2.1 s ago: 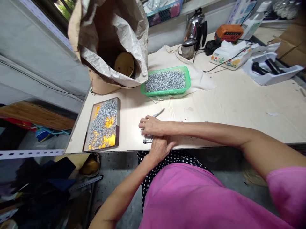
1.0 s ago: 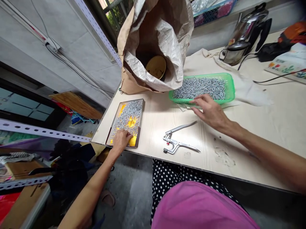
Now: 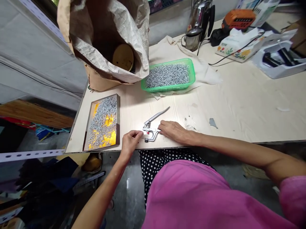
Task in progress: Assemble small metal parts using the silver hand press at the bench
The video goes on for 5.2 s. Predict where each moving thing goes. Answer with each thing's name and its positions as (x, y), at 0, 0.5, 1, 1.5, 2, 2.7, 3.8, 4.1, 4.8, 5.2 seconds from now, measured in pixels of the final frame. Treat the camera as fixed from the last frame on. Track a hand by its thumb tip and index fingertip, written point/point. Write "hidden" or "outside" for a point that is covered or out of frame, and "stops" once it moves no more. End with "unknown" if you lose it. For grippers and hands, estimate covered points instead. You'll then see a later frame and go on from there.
small metal part: (143, 132) (147, 134) (148, 135) (148, 136) (148, 138) hidden hidden hidden hidden (168, 63)
left hand: (144, 132)/(143, 135) (148, 133)/(146, 137) (148, 135)/(146, 138) (150, 137)/(147, 139) (154, 138)/(148, 141) (157, 131)/(156, 116) (164, 126)/(163, 129) (168, 136)/(168, 124) (182, 145)/(174, 126) (164, 134)/(163, 125)
right hand: (160, 131)/(161, 132) (161, 130)/(161, 132) (161, 129)/(160, 132) (160, 132)/(158, 130) (162, 134)/(155, 116) (173, 128)/(169, 117) (164, 128)/(166, 126) (165, 127)/(161, 113) (140, 146)/(136, 145) (169, 67)/(167, 65)

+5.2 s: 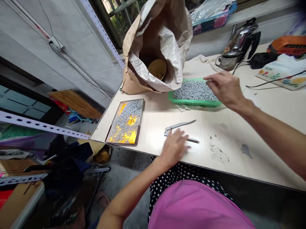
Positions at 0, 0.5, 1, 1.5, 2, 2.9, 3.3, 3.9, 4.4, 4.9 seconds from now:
small metal part: hidden hidden (134, 126) (167, 138) (170, 140) (171, 140) (171, 141) (172, 143) stops
left hand: (185, 146)/(185, 137) (130, 132)/(131, 134) (136, 128)/(136, 129) (167, 139)/(167, 140) (176, 150)/(179, 149) (173, 139)/(168, 142) (176, 141)/(168, 144) (177, 144)/(168, 147) (178, 144)/(168, 147) (173, 141)/(166, 146)
right hand: (205, 83)/(202, 80) (187, 125)/(183, 125) (186, 126)/(183, 127) (188, 122)/(186, 125) (189, 121)/(188, 125) (188, 118)/(185, 121) (185, 124)/(184, 122) (187, 141)/(182, 124) (188, 142)/(183, 126) (188, 140)/(184, 127)

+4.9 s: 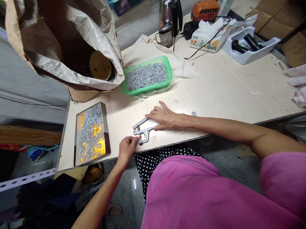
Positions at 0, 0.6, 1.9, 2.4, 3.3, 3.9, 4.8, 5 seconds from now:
silver hand press pliers: (144, 130) (149, 127) (145, 134) (141, 136) (120, 142) stops
small metal part: hidden hidden hidden hidden hidden (97, 143) (99, 146) (91, 151)
left hand: (140, 135)/(137, 143) (155, 130)/(152, 116) (172, 141)/(170, 129) (174, 141)/(168, 132) (101, 147)/(102, 148) (98, 141)/(98, 143) (98, 149)/(102, 151) (92, 152)/(96, 153)
right hand: (153, 129)/(146, 118) (160, 131)/(155, 116) (152, 113)/(153, 113) (138, 137)/(142, 137) (147, 71)/(150, 69) (112, 132)/(113, 133) (91, 148)/(103, 147) (82, 152)/(96, 151)

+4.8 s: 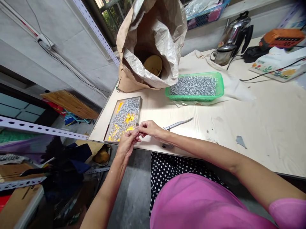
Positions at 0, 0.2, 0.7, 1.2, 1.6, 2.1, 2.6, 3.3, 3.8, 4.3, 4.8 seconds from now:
silver hand press pliers: (173, 127) (173, 127) (173, 127) (173, 127) (173, 127) (173, 127) (173, 127) (186, 133) (185, 133) (188, 135) (187, 138)
small metal part: (138, 130) (130, 131) (125, 130) (125, 130) (127, 131) (126, 132) (146, 128) (166, 137) (167, 139) (171, 143) (170, 144)
left hand: (140, 131)/(137, 135) (133, 132)/(131, 134) (128, 129)/(125, 131) (128, 127)/(124, 131) (130, 128)/(128, 129) (126, 127)/(122, 132) (147, 126)/(145, 127) (169, 136)/(164, 137) (171, 140)/(164, 143) (177, 144)/(166, 147) (175, 145)/(167, 148)
right hand: (131, 128)/(139, 132) (124, 129)/(133, 133) (120, 128)/(126, 131) (125, 129)/(126, 133) (128, 132)/(130, 136) (129, 131)/(129, 134) (145, 129)/(148, 132) (178, 140)/(178, 133) (191, 140)/(188, 142) (188, 142)/(188, 140) (187, 145)/(180, 123)

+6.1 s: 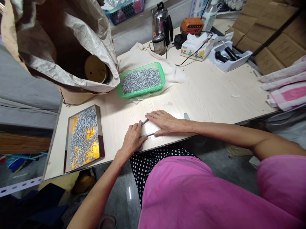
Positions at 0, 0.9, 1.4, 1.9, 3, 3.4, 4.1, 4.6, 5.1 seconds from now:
silver hand press pliers: (143, 132) (142, 132) (139, 137) (139, 134) (139, 137) stops
small metal part: hidden hidden hidden hidden hidden (125, 143) (133, 145) stops
left hand: (145, 136)/(143, 121) (151, 129)/(147, 132) (160, 143)/(159, 133) (164, 146)/(158, 137) (89, 150)/(92, 150) (124, 144)/(124, 145) (136, 144)/(131, 148) (138, 147)/(131, 150) (139, 148)/(133, 150)
right hand: (156, 135)/(147, 122) (151, 129)/(152, 129) (147, 118)/(148, 117) (129, 148)/(132, 149) (144, 137)/(143, 135) (145, 139)/(147, 138) (145, 137)/(146, 138) (146, 139)/(146, 138) (147, 141)/(138, 124)

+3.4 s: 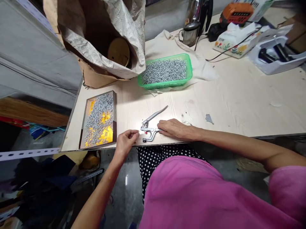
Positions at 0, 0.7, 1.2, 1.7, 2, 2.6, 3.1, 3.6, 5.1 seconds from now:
small metal part: (139, 132) (146, 135) (147, 136) (147, 138) (146, 138) hidden hidden hidden hidden
left hand: (139, 133)/(137, 133) (151, 135)/(144, 138) (152, 138)/(144, 140) (153, 140)/(145, 141) (151, 139)/(144, 141) (157, 133)/(158, 119) (160, 130)/(159, 123) (161, 129)/(159, 118) (106, 136)/(108, 138)
right hand: (159, 132)/(161, 132) (159, 130)/(160, 131) (160, 132)/(160, 131) (161, 135)/(154, 116) (160, 133)/(153, 119) (163, 134)/(157, 116) (165, 128)/(166, 124) (163, 128)/(162, 117) (166, 78)/(165, 69)

